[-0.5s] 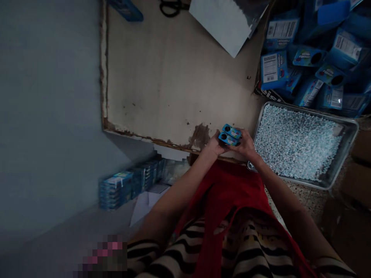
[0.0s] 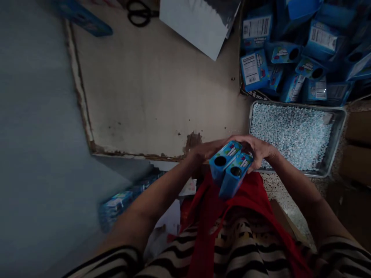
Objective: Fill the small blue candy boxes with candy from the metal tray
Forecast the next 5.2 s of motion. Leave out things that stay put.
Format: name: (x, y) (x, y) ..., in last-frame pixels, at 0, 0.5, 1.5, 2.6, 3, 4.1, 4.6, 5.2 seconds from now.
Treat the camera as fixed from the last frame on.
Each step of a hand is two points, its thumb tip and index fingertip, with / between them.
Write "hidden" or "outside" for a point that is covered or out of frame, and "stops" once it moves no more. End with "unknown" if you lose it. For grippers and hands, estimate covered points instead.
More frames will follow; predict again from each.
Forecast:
pair of small blue candy boxes: (231, 166) (226, 147) (219, 123) (225, 135) (269, 136) (281, 130) (265, 129) (278, 132)
right hand: (248, 177)/(223, 150) (258, 144)/(238, 123) (225, 129)/(225, 109) (241, 142)/(241, 127) (303, 137)/(308, 136) (313, 142)/(308, 138) (294, 122)/(295, 121) (319, 142)/(306, 140)

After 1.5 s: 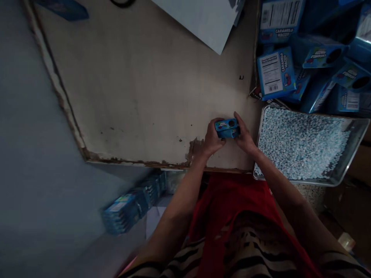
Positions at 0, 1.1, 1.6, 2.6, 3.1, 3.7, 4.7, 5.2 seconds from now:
pair of small blue candy boxes: (227, 128) (235, 145) (282, 144) (298, 141) (278, 136) (294, 143) (284, 141) (289, 143)
left hand: (224, 139)/(221, 120) (240, 155)/(233, 134) (274, 148)/(281, 138) (294, 146)/(305, 134) (269, 140)/(280, 130) (289, 148)/(304, 138) (275, 149)/(286, 134) (286, 152)/(294, 137)
right hand: (234, 135)/(234, 113) (253, 153)/(253, 137) (319, 147)/(324, 144) (333, 155)/(326, 149) (310, 129)/(310, 126) (347, 163)/(331, 159) (322, 145)/(313, 140) (361, 167)/(330, 155)

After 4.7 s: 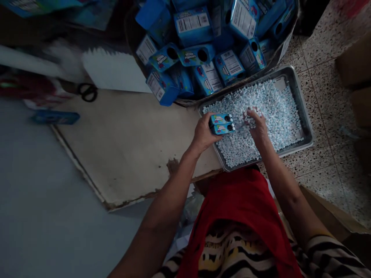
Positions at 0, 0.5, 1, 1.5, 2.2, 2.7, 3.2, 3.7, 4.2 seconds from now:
pair of small blue candy boxes: (222, 124) (224, 124) (223, 127) (220, 128) (221, 127) (227, 125) (220, 122) (220, 133) (220, 130)
left hand: (221, 135)/(217, 118) (230, 134)/(222, 116) (230, 136)/(219, 119) (221, 136)/(216, 119) (222, 136)/(216, 119) (229, 135)/(224, 117) (229, 135)/(218, 116) (226, 145)/(218, 125) (227, 142)/(217, 122)
right hand: (248, 109)/(249, 110) (247, 110)/(231, 115) (238, 128)/(243, 111) (256, 105)/(247, 114) (256, 95)/(248, 110) (240, 104)/(239, 117) (253, 117)/(250, 126) (229, 111)/(230, 106) (254, 109)/(252, 114)

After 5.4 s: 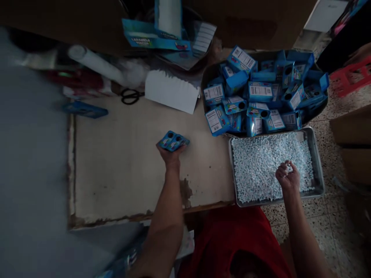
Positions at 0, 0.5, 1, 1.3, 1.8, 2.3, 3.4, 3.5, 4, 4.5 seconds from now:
small blue candy box: (234, 105) (234, 105) (227, 84) (243, 124) (241, 158) (246, 161) (263, 162) (260, 161) (263, 160) (258, 161)
small blue candy box: (258, 110) (258, 110) (256, 109) (257, 142) (244, 167) (248, 168) (263, 171) (260, 170) (263, 169) (257, 169)
left hand: (186, 144)/(167, 141) (213, 122)/(202, 109) (234, 96)/(220, 82) (242, 126)/(240, 122) (251, 170)/(239, 158) (250, 173)/(244, 159) (267, 174)/(266, 158) (267, 175)/(263, 156) (263, 171)/(267, 158) (257, 169)/(262, 157)
right hand: (289, 162)/(289, 164) (276, 158)/(275, 159) (262, 114)/(263, 105) (263, 149)/(263, 137) (272, 166)/(271, 163) (292, 165)/(295, 161) (305, 156)/(285, 155) (304, 157)/(284, 154) (299, 158)/(284, 156) (303, 163)/(285, 163)

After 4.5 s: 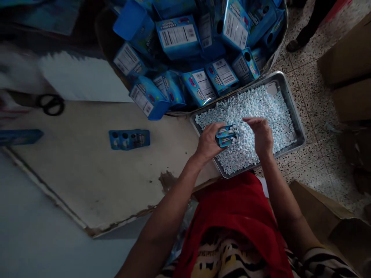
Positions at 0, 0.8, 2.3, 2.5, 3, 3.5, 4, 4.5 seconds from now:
small blue candy box: (225, 131) (223, 131) (218, 131) (224, 133) (229, 136) (215, 127) (213, 130) (217, 129)
small blue candy box: (227, 141) (225, 140) (221, 143) (227, 144) (231, 144) (218, 138) (217, 140) (221, 139)
left hand: (227, 141)/(226, 126) (223, 144)/(221, 130) (228, 148)/(216, 128) (231, 147)/(222, 129) (229, 146)/(230, 131) (229, 141)/(217, 123) (220, 143)/(212, 125) (222, 143)/(215, 126)
right hand: (264, 119)/(248, 124) (241, 119)/(239, 124) (244, 128)/(248, 123) (255, 122)/(254, 122) (263, 123)/(248, 129) (245, 143)/(244, 134) (241, 132)/(244, 128) (245, 120)/(238, 131)

